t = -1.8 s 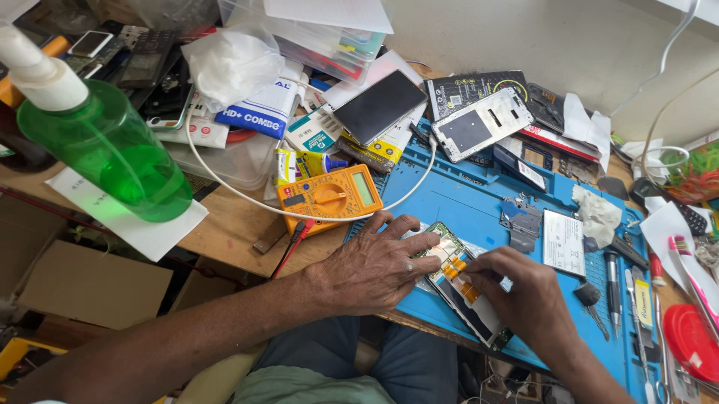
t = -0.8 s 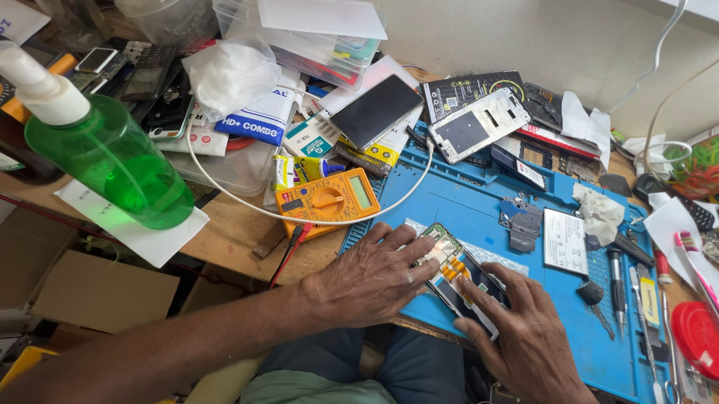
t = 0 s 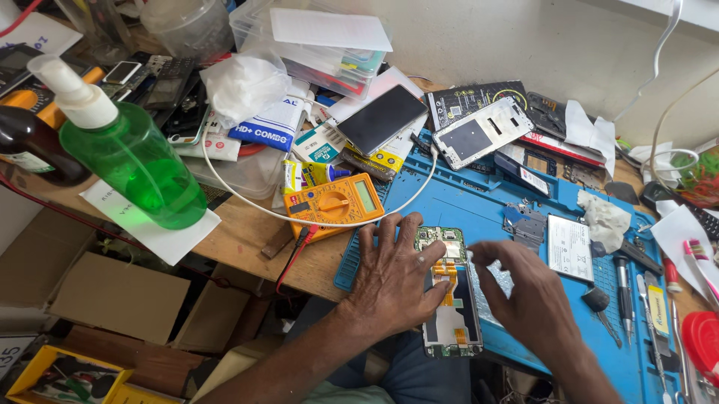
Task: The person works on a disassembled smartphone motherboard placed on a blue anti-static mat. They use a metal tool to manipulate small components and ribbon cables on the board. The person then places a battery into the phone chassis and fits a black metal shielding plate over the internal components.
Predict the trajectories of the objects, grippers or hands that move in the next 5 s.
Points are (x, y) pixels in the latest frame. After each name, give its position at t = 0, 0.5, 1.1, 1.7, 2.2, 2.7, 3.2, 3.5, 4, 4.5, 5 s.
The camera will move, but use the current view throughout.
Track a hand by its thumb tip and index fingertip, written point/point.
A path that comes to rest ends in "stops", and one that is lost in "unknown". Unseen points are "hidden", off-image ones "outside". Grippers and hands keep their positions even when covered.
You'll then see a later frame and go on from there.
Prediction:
opened smartphone chassis with motherboard and orange ribbon cables: (448, 291) (448, 288) (448, 288) (446, 289) (446, 287) (449, 290) (448, 292) (447, 289) (463, 285) (475, 277) (482, 277)
left hand: (445, 288)/(438, 251) (449, 289)/(436, 252) (450, 288)/(433, 249) (447, 288)/(427, 239) (448, 289)/(425, 241) (444, 298)/(433, 248) (434, 314)/(437, 273) (424, 305)/(438, 266) (412, 285)/(443, 250) (416, 297)/(450, 262) (423, 292)/(448, 271)
right hand: (480, 272)/(477, 250) (456, 266)/(443, 229) (462, 267)/(454, 222) (446, 266)/(430, 220) (458, 258)/(447, 217) (456, 270)/(468, 245) (463, 279)/(472, 255) (460, 311)/(457, 274) (456, 341)/(467, 289) (436, 325)/(473, 265) (430, 329)/(468, 276)

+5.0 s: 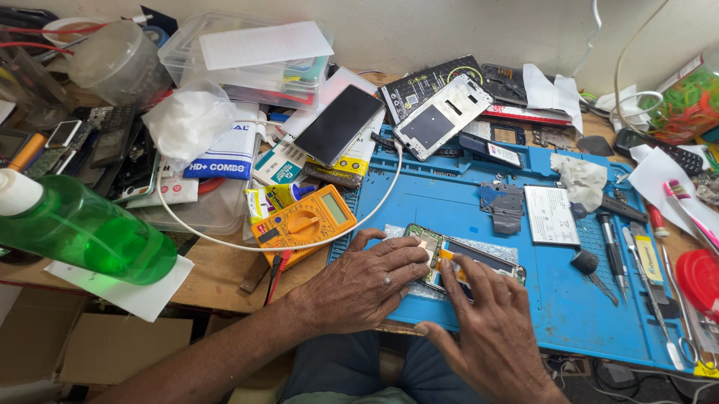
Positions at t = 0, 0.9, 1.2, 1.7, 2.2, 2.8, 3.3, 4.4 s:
right hand: (421, 328)/(449, 266) (435, 320)/(452, 267) (428, 314)/(452, 256) (432, 316)/(449, 257) (456, 299)/(467, 247) (449, 321)/(454, 272) (470, 280)/(462, 260) (447, 268)/(439, 257)

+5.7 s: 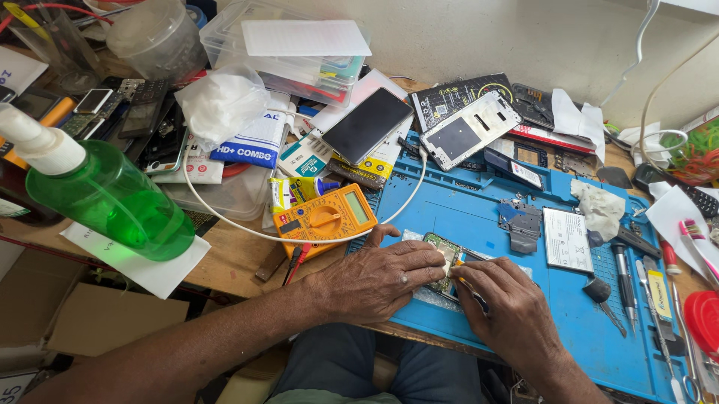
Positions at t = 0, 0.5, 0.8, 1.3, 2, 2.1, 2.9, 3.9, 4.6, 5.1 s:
right hand: (457, 289)/(456, 271) (457, 290)/(453, 273) (461, 288)/(456, 266) (460, 287)/(452, 276) (481, 278)/(475, 254) (478, 314)/(480, 279) (458, 291)/(457, 275) (457, 288)/(461, 274) (462, 293)/(457, 278) (463, 291)/(455, 277)

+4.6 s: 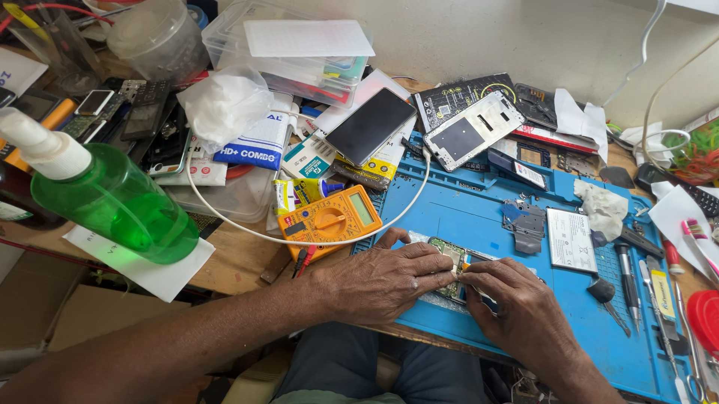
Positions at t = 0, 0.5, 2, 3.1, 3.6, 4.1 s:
right hand: (468, 295)/(463, 280) (470, 293)/(461, 279) (470, 292)/(462, 280) (466, 295)/(463, 283) (463, 296)/(458, 283) (499, 285)/(486, 266)

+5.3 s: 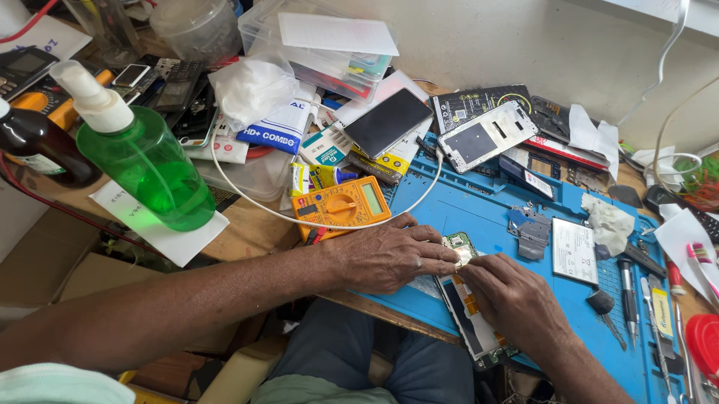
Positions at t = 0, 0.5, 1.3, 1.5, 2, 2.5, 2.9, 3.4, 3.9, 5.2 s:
left hand: (413, 267)/(454, 268) (416, 270)/(454, 271) (414, 268)/(449, 273) (416, 267)/(448, 274) (425, 265)/(452, 273) (426, 272)/(451, 274) (420, 263)/(455, 266) (430, 268)/(459, 269) (420, 265)/(456, 269) (427, 265)/(456, 269)
right hand: (470, 291)/(462, 272) (470, 288)/(462, 267) (466, 286)/(461, 270) (468, 280)/(464, 268) (484, 286)/(473, 268) (487, 280)/(476, 259) (475, 271)/(470, 264) (478, 282)/(473, 261) (468, 282)/(473, 268) (465, 289)/(467, 270)

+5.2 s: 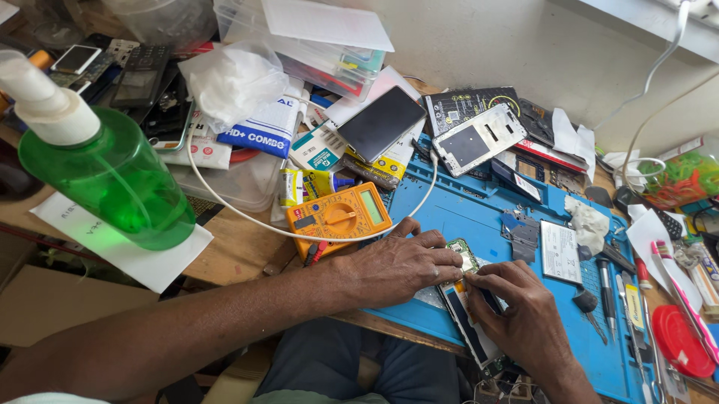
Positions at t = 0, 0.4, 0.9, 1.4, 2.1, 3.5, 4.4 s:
opened smartphone chassis with motherboard and orange ribbon cables: (473, 305) (471, 303) (472, 300) (475, 304) (479, 306) (478, 310) (483, 318)
left hand: (430, 274)/(460, 277) (431, 274)/(459, 275) (432, 274)/(459, 273) (430, 271)/(459, 273) (432, 269)/(459, 273) (426, 300)/(460, 291) (428, 311)/(459, 297)
right hand: (467, 297)/(470, 277) (469, 294)/(469, 275) (467, 293)/(468, 277) (479, 280)/(471, 270) (481, 288)/(476, 276) stops

